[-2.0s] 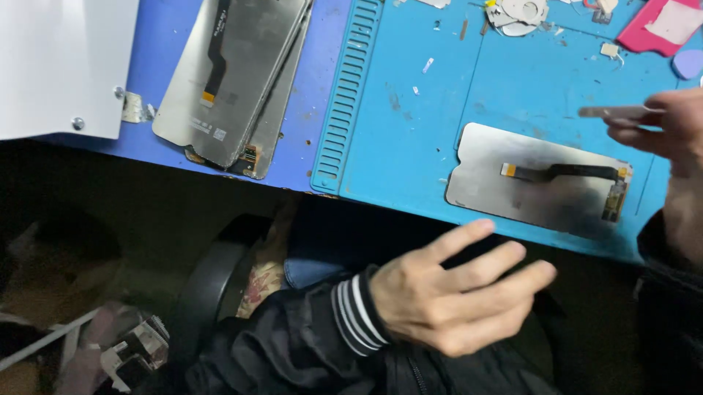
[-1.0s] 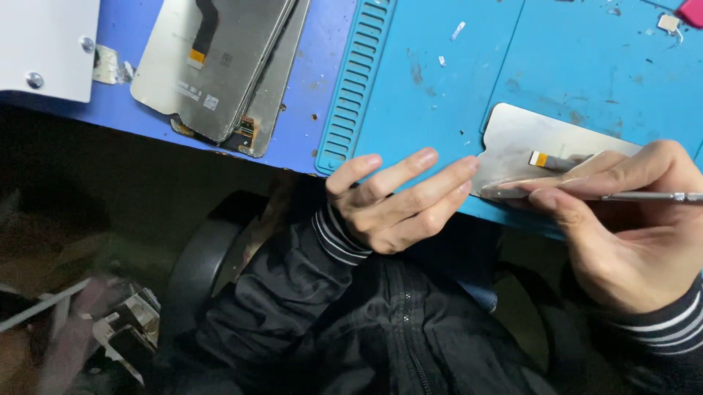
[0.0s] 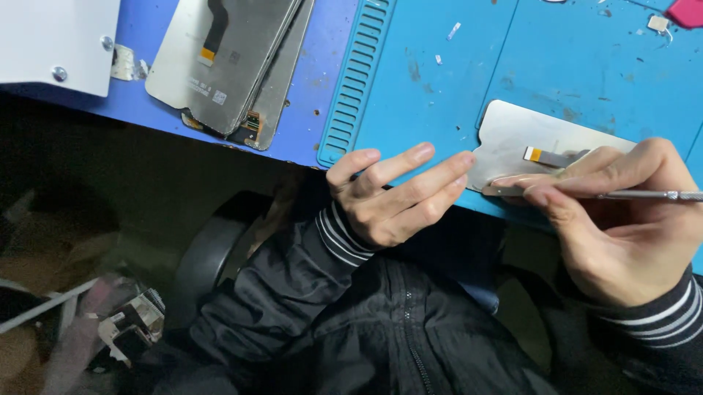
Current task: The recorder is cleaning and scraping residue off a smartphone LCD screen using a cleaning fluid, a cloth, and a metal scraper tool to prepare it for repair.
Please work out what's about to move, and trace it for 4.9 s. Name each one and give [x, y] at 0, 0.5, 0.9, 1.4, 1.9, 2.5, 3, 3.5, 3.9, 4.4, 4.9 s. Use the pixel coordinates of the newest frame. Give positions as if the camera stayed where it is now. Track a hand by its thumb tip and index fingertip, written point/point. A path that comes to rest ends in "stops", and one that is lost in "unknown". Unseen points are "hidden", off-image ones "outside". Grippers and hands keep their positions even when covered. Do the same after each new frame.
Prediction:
silver-backed phone LCD screen: [556, 161] [556, 161] [556, 161] [556, 161] [556, 161] [556, 161] [556, 161] [556, 161] [570, 182] [552, 176] [525, 175]
thin metal scraper tool: [610, 194] [610, 188] [610, 192] [610, 194] [611, 196] [623, 189] [651, 188] outside outside outside outside
left hand: [449, 186]/[458, 185] [450, 185]/[459, 183] [451, 185]/[459, 185] [451, 186]/[460, 185] [452, 187]/[463, 186] [458, 208]/[465, 182] [478, 172]/[474, 174] [525, 107]/[516, 107] [599, 223]/[638, 102] [570, 232]/[587, 137] [613, 230]/[624, 110]
right hand: [531, 183]/[579, 190] [531, 184]/[583, 187] [534, 180]/[590, 186] [531, 184]/[586, 190] [530, 185]/[584, 191] [554, 181]/[603, 188] [593, 174]/[622, 176] outside outside outside outside

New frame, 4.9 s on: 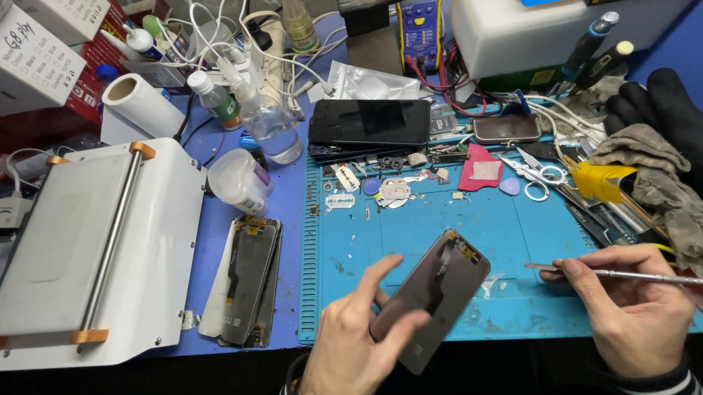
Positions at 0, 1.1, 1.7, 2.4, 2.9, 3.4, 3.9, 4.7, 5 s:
silver-backed phone LCD screen: [433, 301] [474, 329] [481, 332] [483, 331] [472, 306] [485, 307] [482, 294] [480, 303] [481, 302]
thin metal scraper tool: [621, 274] [585, 303] [551, 331] [582, 313] [611, 281] [607, 287] [543, 289] [468, 288] [471, 293]
left hand: [425, 317]/[403, 260] [472, 317]/[482, 304] [475, 314]/[488, 290] [480, 319]/[498, 297] [514, 310]/[472, 269] [530, 343]/[484, 266] [455, 344]/[466, 315] [425, 315]/[436, 303] [423, 318]/[437, 304]
right hand: [567, 262]/[589, 260] [516, 271]/[536, 272] [497, 284]/[497, 289] [522, 279]/[537, 282] [576, 263]/[594, 270] [571, 269]/[589, 277] [492, 275]/[502, 280] [435, 296]/[440, 287] [435, 298]/[437, 290]

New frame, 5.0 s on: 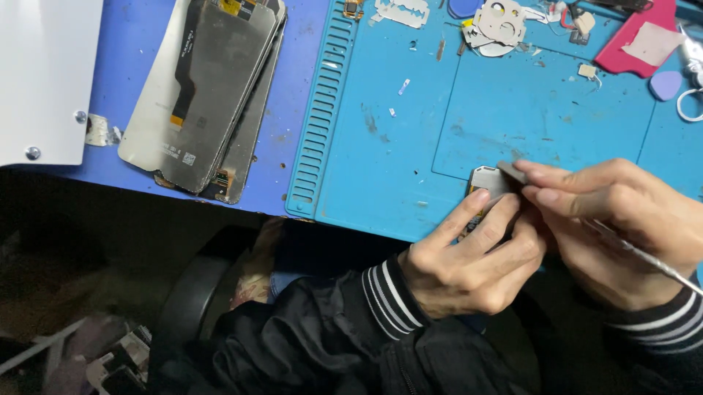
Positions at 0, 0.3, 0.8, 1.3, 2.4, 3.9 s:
silver-backed phone LCD screen: [544, 221] [546, 223] [543, 227] [544, 227] [553, 231] [555, 238]
thin metal scraper tool: [610, 233] [615, 222] [610, 229] [612, 226] [619, 243] [632, 232]
left hand: [532, 244]/[541, 225] [533, 244]/[540, 231] [529, 247]/[537, 234] [530, 247]/[539, 236] [540, 252]/[547, 240] [540, 258]/[548, 245]
right hand: [535, 213]/[549, 205] [537, 200]/[559, 209] [528, 202]/[550, 212] [530, 199]/[555, 210] [534, 213]/[542, 205] [539, 197]/[555, 207]

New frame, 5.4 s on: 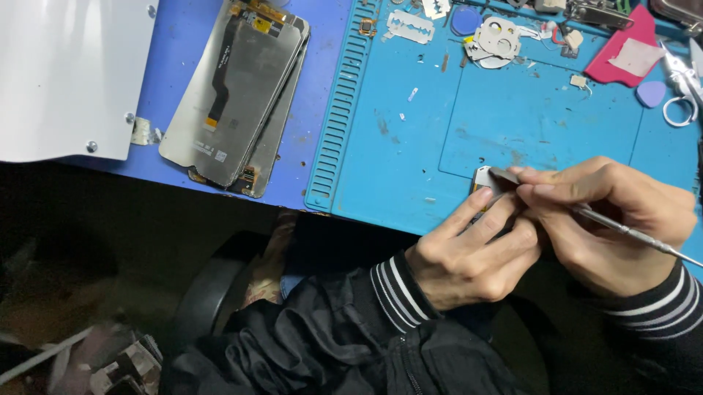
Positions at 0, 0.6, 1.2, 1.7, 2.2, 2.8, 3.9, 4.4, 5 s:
silver-backed phone LCD screen: [544, 222] [543, 222] [538, 218] [537, 220] [539, 221] [542, 222] [542, 222] [546, 225] [558, 212]
thin metal scraper tool: [606, 221] [605, 188] [592, 170] [591, 185] [601, 180] [599, 180] [600, 182] [598, 191] outside
left hand: [527, 239]/[540, 230] [530, 238]/[550, 215] [522, 236]/[539, 216] [522, 236]/[533, 224] [527, 237]/[539, 223] [532, 239]/[545, 222] [529, 237]/[539, 227] [529, 239]/[537, 233] [558, 264]/[589, 218]
right hand: [520, 186]/[539, 194] [538, 172]/[565, 179] [518, 163]/[548, 173] [514, 171]/[547, 179] [514, 173]/[547, 179] [515, 171]/[547, 175] [518, 174]/[551, 183] [517, 177]/[548, 184] [617, 127]/[655, 145]

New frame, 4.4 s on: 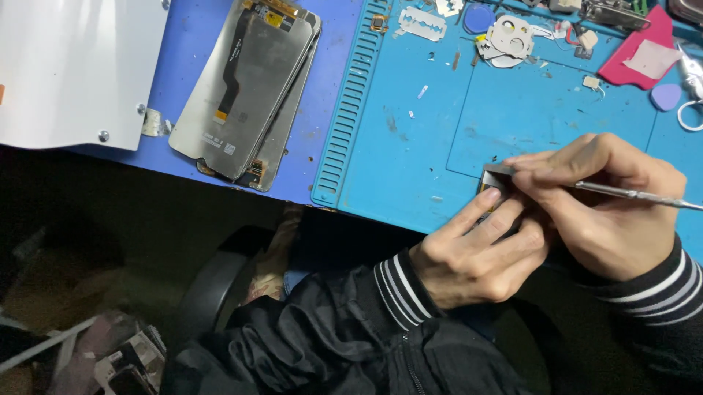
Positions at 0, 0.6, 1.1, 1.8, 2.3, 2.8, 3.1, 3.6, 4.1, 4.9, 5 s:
silver-backed phone LCD screen: [551, 224] [563, 210] [639, 227] [593, 220] [623, 232] [648, 289] [570, 302] [610, 300] [620, 225] [586, 225] [583, 222]
thin metal scraper tool: [604, 189] outside outside outside outside outside outside outside outside outside outside
left hand: [534, 237]/[543, 231] [565, 263]/[596, 216] [609, 270]/[572, 140] [657, 278]/[671, 182] outside/[673, 215] [679, 351]/outside [575, 322]/[577, 318] [606, 277]/[623, 287] [535, 143]/[580, 133] [530, 242]/[580, 180] [532, 244]/[574, 189]
right hand: [522, 176]/[553, 183] [623, 124]/[662, 142] outside outside outside outside outside outside outside outside outside

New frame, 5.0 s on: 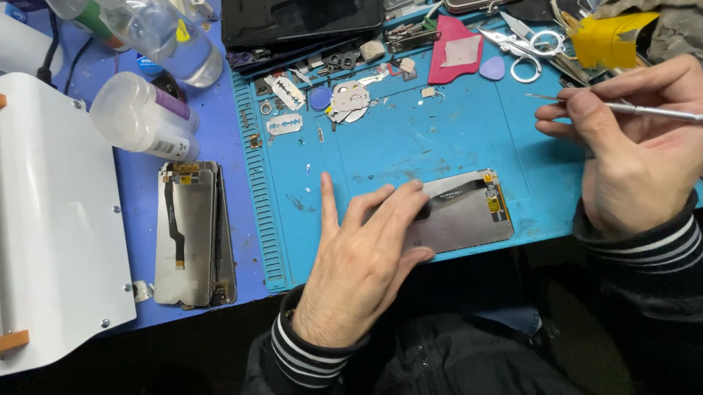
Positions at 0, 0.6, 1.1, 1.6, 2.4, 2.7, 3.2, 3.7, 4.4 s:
silver-backed phone LCD screen: [445, 215] [432, 204] [432, 204] [432, 205] stops
thin metal scraper tool: [628, 109] [594, 208] [586, 217] [587, 216] [587, 209] [589, 202] [592, 199] [591, 200] [591, 205]
left hand: [429, 249]/[422, 194] [499, 204]/[502, 185] [500, 194]/[500, 189] [494, 192]/[497, 185] [496, 196]/[497, 185] stops
right hand: [574, 88]/[611, 87] [525, 177]/[538, 188] [519, 177]/[524, 196] [522, 178]/[528, 200] [510, 176]/[524, 187] [515, 176]/[542, 188] [519, 179]/[542, 185] [516, 175]/[536, 187] [513, 175]/[528, 187]

